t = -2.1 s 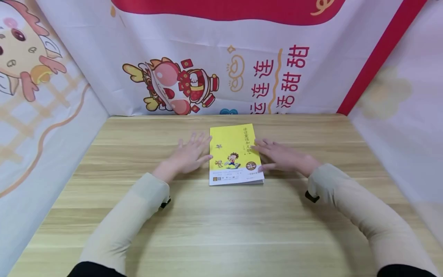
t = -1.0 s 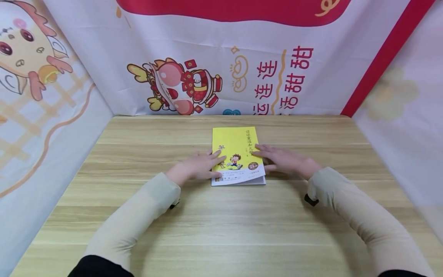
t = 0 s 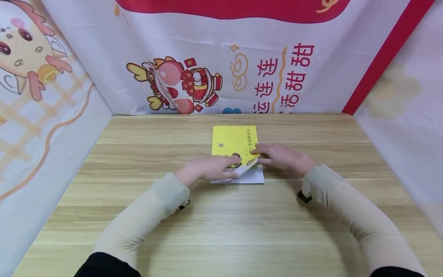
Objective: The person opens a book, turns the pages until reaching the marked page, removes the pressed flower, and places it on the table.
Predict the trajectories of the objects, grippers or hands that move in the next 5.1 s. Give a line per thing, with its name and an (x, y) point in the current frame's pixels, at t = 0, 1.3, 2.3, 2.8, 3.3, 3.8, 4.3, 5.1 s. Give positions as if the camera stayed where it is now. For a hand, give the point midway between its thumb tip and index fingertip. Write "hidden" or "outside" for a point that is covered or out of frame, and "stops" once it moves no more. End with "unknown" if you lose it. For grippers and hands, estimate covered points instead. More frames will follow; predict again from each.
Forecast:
yellow-covered children's book: (236, 153) (235, 153) (234, 153) (229, 151) (224, 150) (220, 150) (218, 150) (215, 152)
left hand: (238, 167) (240, 156) (220, 136) (209, 140) (195, 143) (194, 144) (201, 147) (206, 157)
right hand: (249, 157) (247, 169) (246, 173) (246, 173) unknown

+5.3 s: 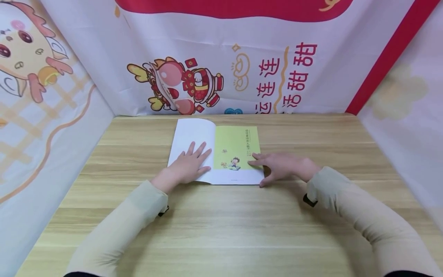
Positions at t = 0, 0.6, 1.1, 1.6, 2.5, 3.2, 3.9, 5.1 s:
right hand: (250, 174) (251, 168) (249, 160) (241, 146) (219, 153) (212, 156) (227, 167) (244, 176)

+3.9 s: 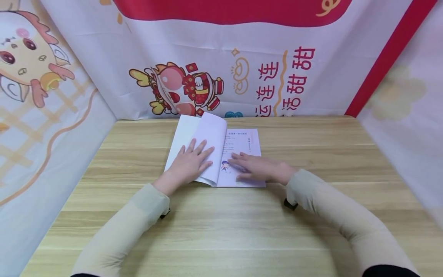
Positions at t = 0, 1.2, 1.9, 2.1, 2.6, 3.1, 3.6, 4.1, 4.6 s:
left hand: (210, 155) (206, 155) (202, 159) (203, 159) (205, 159) stops
right hand: (228, 169) (244, 178) (245, 178) (246, 177) (248, 170) (246, 160) (242, 140) (233, 143) (217, 157)

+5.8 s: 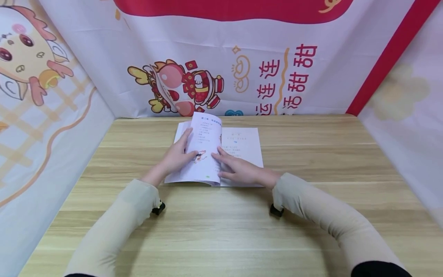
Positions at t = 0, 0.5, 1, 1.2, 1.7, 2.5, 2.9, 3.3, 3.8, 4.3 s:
left hand: (193, 140) (205, 146) (206, 150) (205, 151) (205, 152) (202, 154) unknown
right hand: (211, 164) (208, 165) (214, 169) (222, 173) (236, 177) (243, 177) (248, 176) (249, 174) (246, 163) (239, 151)

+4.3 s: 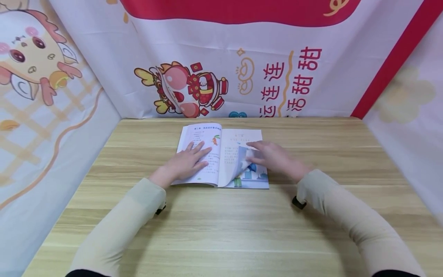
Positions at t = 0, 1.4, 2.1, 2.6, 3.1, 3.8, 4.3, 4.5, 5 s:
right hand: (243, 152) (223, 159) (211, 161) (211, 164) (208, 167) (228, 174) (238, 180) (240, 179) (243, 179)

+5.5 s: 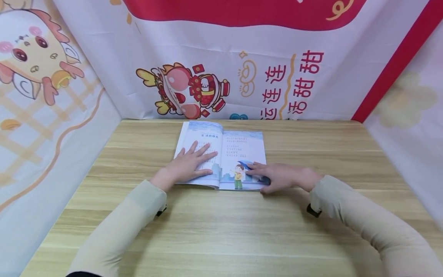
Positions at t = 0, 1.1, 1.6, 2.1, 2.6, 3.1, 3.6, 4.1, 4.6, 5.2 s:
right hand: (248, 181) (253, 171) (246, 157) (244, 147) (242, 156) (231, 158) (220, 161) (212, 163) (209, 163) (216, 165)

